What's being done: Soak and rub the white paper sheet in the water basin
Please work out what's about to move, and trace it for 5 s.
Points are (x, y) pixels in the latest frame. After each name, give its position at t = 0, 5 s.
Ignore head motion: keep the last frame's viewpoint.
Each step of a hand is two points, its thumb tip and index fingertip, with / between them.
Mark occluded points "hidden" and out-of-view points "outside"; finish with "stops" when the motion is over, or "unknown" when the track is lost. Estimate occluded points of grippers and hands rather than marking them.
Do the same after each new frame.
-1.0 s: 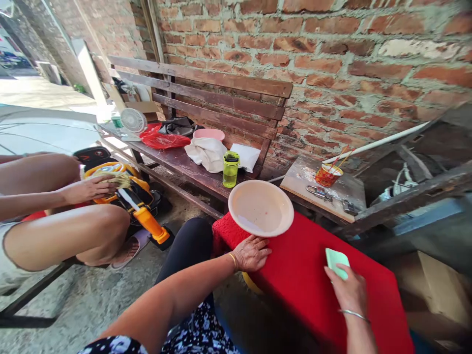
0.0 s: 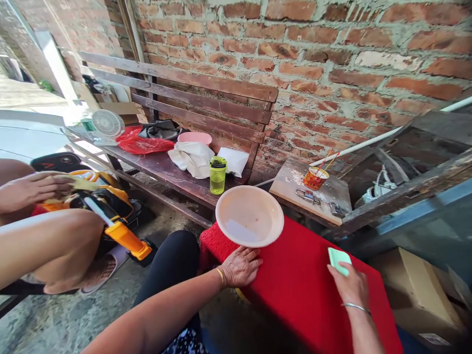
left hand: (257, 269)/(262, 261) (371, 305)/(368, 329)

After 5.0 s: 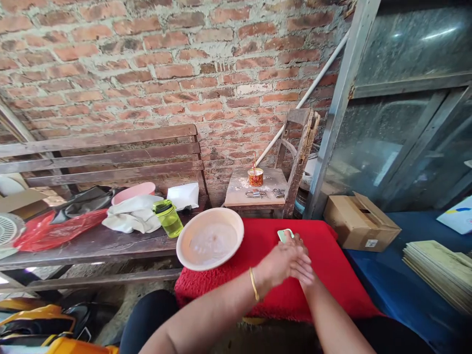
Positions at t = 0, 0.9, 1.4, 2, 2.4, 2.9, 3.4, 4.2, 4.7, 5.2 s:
light green scrub brush: hidden (273, 249) (332, 251) (335, 263) (261, 248) (335, 241) (268, 237) (268, 221) (340, 247) (310, 277)
left hand: (303, 247)/(308, 265) (244, 289)/(248, 272) (244, 289)/(247, 271) (243, 288)/(247, 272) (243, 289)/(247, 271) (244, 290)/(247, 272) (243, 290)/(247, 272) (242, 291)/(246, 274) (242, 288)/(246, 272) (242, 285)/(246, 271)

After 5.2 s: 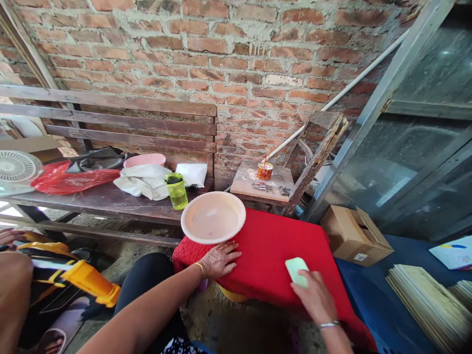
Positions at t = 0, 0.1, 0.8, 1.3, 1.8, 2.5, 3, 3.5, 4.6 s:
light green scrub brush: (298, 271) (338, 285) (319, 282) (284, 275) (292, 269) (304, 261) (301, 271) (263, 253) (336, 254)
right hand: (296, 284)/(297, 277) (329, 289)/(332, 287) (315, 292)/(316, 283) (287, 285)/(286, 276) unknown

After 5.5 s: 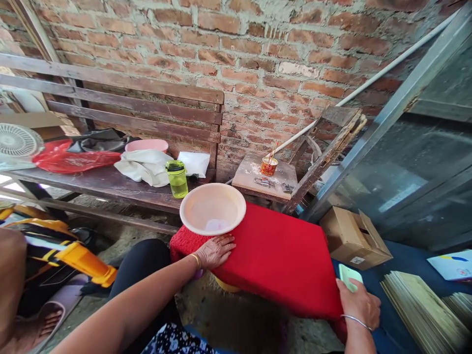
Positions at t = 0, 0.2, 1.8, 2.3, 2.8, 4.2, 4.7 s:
light green scrub brush: (351, 278) (313, 256) (338, 260) (245, 241) (251, 249) (310, 293) (238, 254)
left hand: (229, 252)/(235, 246) (228, 252)/(235, 246) (231, 254)/(236, 247) (230, 261)/(234, 256) (215, 249)/(217, 252) (218, 245)/(225, 240) (219, 236)/(216, 235)
right hand: (337, 272)/(344, 276) (303, 262)/(309, 260) (327, 258)/(334, 264) (241, 248)/(243, 243) (243, 256)/(249, 254) (300, 296)/(307, 296) (236, 266)/(238, 258)

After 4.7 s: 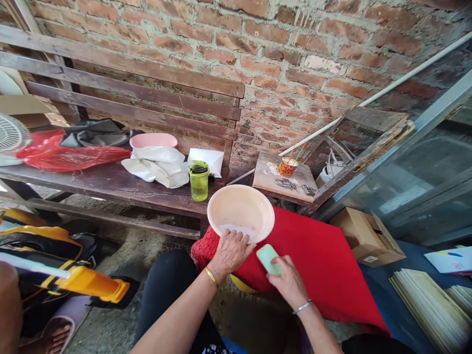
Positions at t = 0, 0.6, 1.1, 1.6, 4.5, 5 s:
light green scrub brush: (270, 261) (259, 262) (295, 258) (304, 247) (297, 240) (363, 258)
left hand: (252, 244)/(247, 242) (251, 230)/(245, 228) unknown
right hand: (271, 274)/(270, 265) (261, 277)/(258, 267) (294, 270)/(293, 264) (302, 253)/(302, 249) (299, 250)/(298, 246) (357, 261)/(359, 265)

